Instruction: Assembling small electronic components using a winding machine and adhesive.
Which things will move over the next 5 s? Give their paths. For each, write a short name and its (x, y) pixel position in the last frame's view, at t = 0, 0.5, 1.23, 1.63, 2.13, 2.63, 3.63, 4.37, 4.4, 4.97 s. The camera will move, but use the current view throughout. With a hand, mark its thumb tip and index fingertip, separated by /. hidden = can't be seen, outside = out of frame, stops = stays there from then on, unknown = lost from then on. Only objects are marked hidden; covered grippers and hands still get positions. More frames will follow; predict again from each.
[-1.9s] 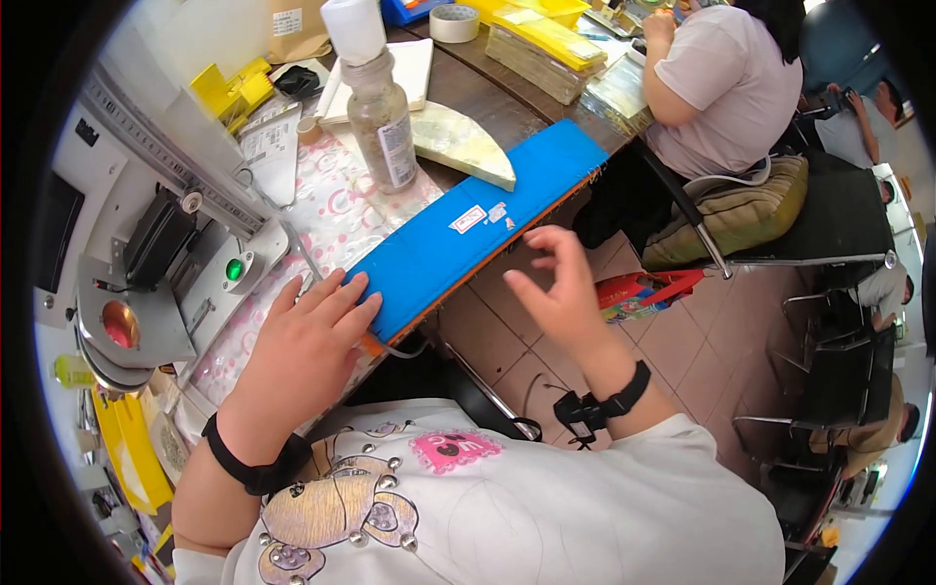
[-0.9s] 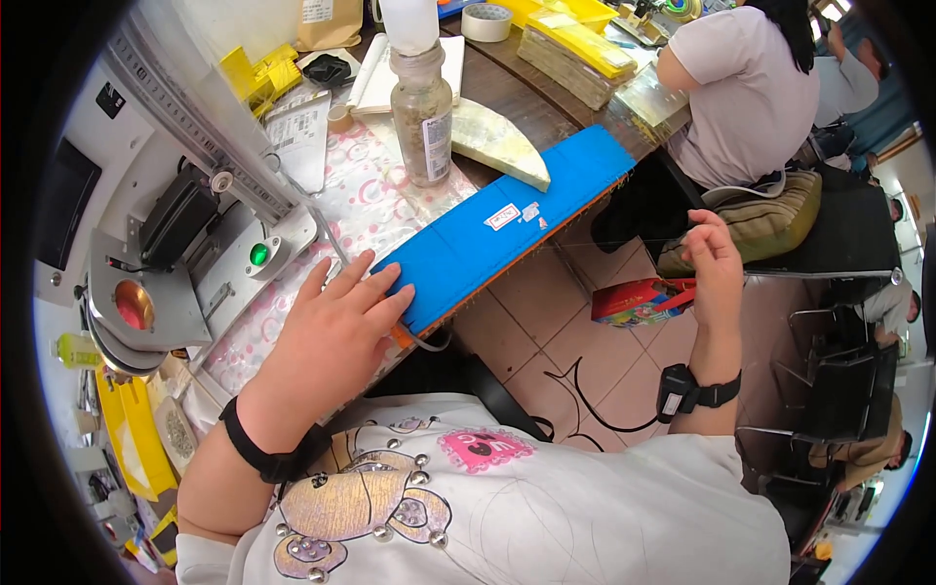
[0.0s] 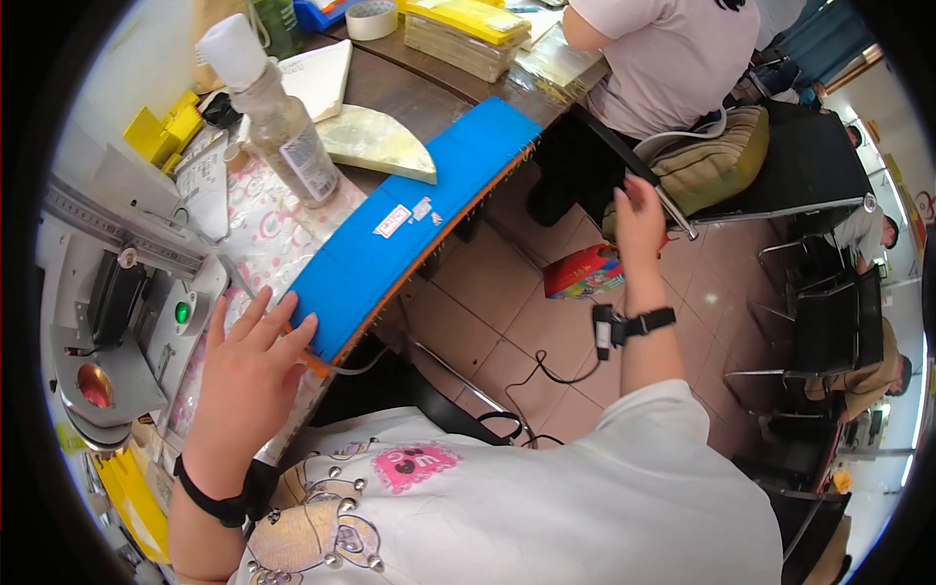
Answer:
small metal hook: hidden hidden hidden hidden hidden (158, 494) (151, 490) (153, 471) (153, 473) hidden
left hand: (291, 370)/(308, 327) (287, 372)/(306, 327) (239, 397)/(229, 342) unknown
right hand: (619, 192)/(629, 177) (537, 142)/(543, 133) (476, 197)/(448, 195) (172, 506)/(168, 506) (177, 470)/(175, 470) (162, 486)/(157, 480) (156, 484)/(153, 478) (146, 466)/(148, 464) (145, 467)/(147, 465) (160, 483)/(165, 481)

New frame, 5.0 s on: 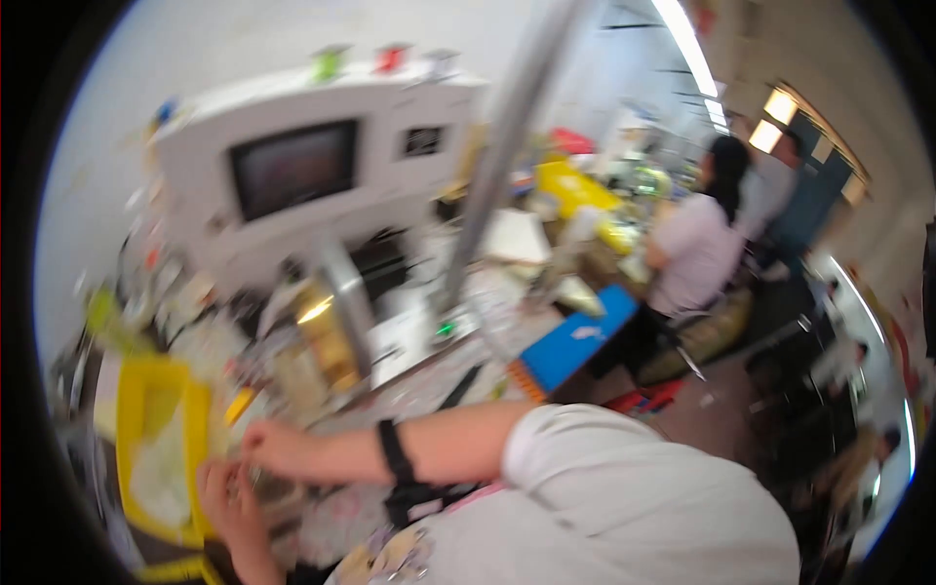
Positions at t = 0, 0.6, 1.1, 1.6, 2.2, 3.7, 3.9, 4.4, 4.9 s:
small metal hook: hidden hidden hidden (277, 378) (276, 353) hidden hidden hidden hidden
left hand: (238, 471)/(236, 471) (237, 473)/(231, 465) (165, 421)/(163, 405) (250, 361)/(246, 358) (264, 357)/(261, 354) (211, 325)/(247, 331) (203, 320)/(240, 328) (205, 323)/(240, 328) (187, 334)/(218, 343)
right hand: (246, 454)/(252, 457) (273, 464)/(271, 453) (250, 455)/(236, 434) (280, 384)/(285, 400) (281, 352)/(283, 361) (243, 346)/(252, 350) (235, 343)/(243, 347) (235, 341)/(237, 347) (226, 378)/(230, 376)

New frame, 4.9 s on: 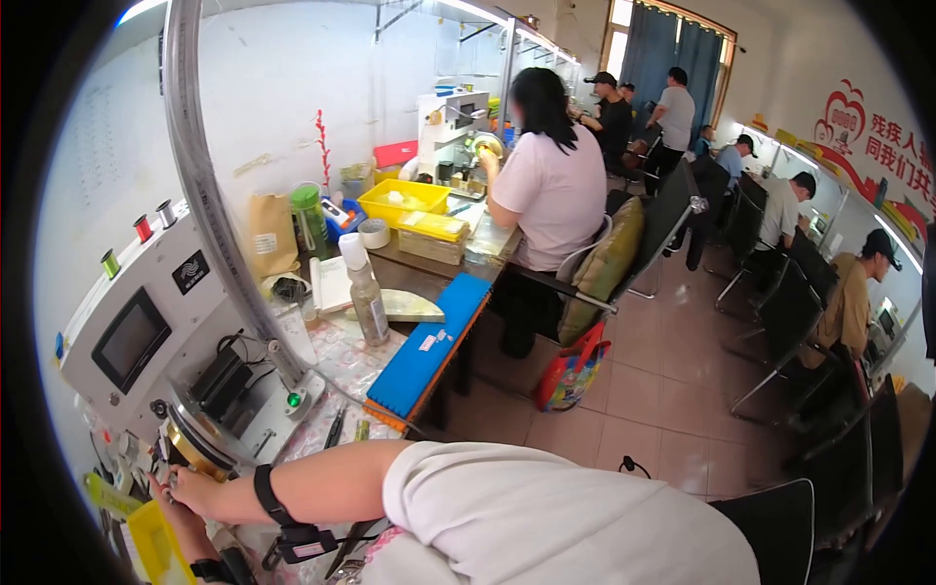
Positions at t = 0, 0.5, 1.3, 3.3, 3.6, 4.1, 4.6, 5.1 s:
thin clear line: hidden hidden (230, 48) hidden hidden hidden (272, 441) (242, 436)
left hand: (149, 468)/(172, 467) (152, 466)/(188, 466) (108, 330)/(110, 321) unknown
right hand: (178, 489)/(181, 487) (225, 206)/(249, 190) (229, 45)/(234, 70) (345, 440)/(324, 425) (347, 441)/(348, 455) (331, 463)/(278, 394) (289, 423)/(293, 426) (277, 376)/(280, 379)

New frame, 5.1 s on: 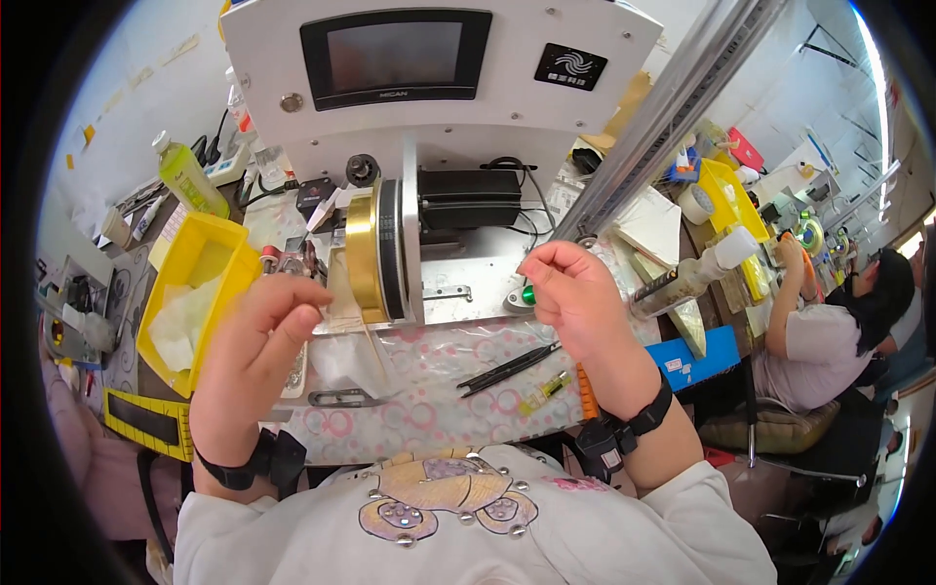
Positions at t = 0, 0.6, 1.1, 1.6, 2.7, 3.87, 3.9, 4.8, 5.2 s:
thin clear line: (424, 297) (376, 272) (344, 256) (350, 248) (462, 259) hidden hidden hidden hidden
left hand: (311, 315)/(318, 303) (359, 270)/(363, 268) (268, 256)/(271, 276) (276, 253)/(280, 273) (241, 253)/(253, 254) (314, 247)/(311, 246) (311, 247)/(308, 245) (281, 435)/(285, 433) (314, 432)/(316, 420)
right hand: (528, 264)/(525, 268) (411, 250)/(410, 260) (465, 258)/(469, 262) (459, 245)/(467, 249) (592, 236)/(595, 243) (346, 187)/(366, 145) (347, 187)/(363, 141) (307, 342)/(311, 327) (319, 279)/(312, 297)

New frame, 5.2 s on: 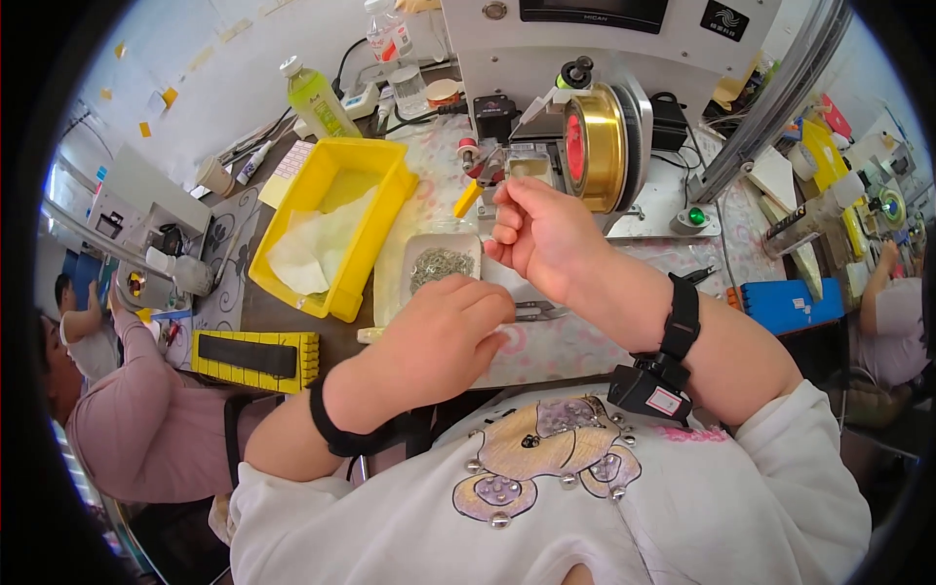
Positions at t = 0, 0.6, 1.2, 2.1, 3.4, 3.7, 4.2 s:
left hand: (495, 339)/(504, 322) (506, 146)/(518, 162) (471, 129)/(468, 124) (500, 258)/(512, 245) (500, 254)/(504, 246) (506, 250)/(513, 242) (500, 259)/(507, 250)
right hand: (509, 182)/(503, 197) (514, 182)/(511, 189) (515, 202)/(511, 205) (574, 278)/(557, 253) (591, 280)/(566, 246) (577, 268)/(553, 237) (705, 272)/(709, 227)

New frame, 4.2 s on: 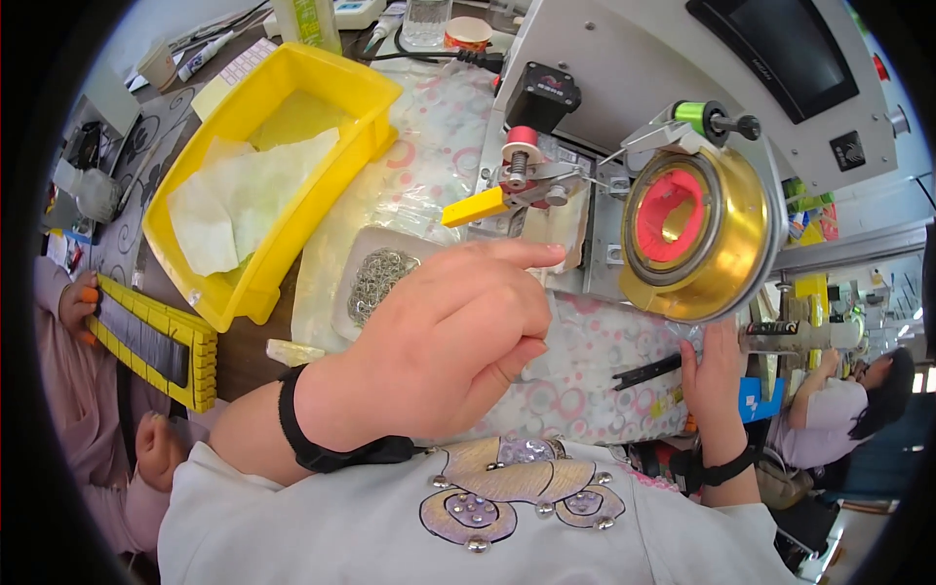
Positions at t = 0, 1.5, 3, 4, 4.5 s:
left hand: (508, 329)/(530, 332) (465, 104)/(468, 124) (472, 160)/(484, 144) (473, 161)/(475, 153) unknown
right hand: (683, 348)/(706, 308) (645, 385)/(675, 342) unknown

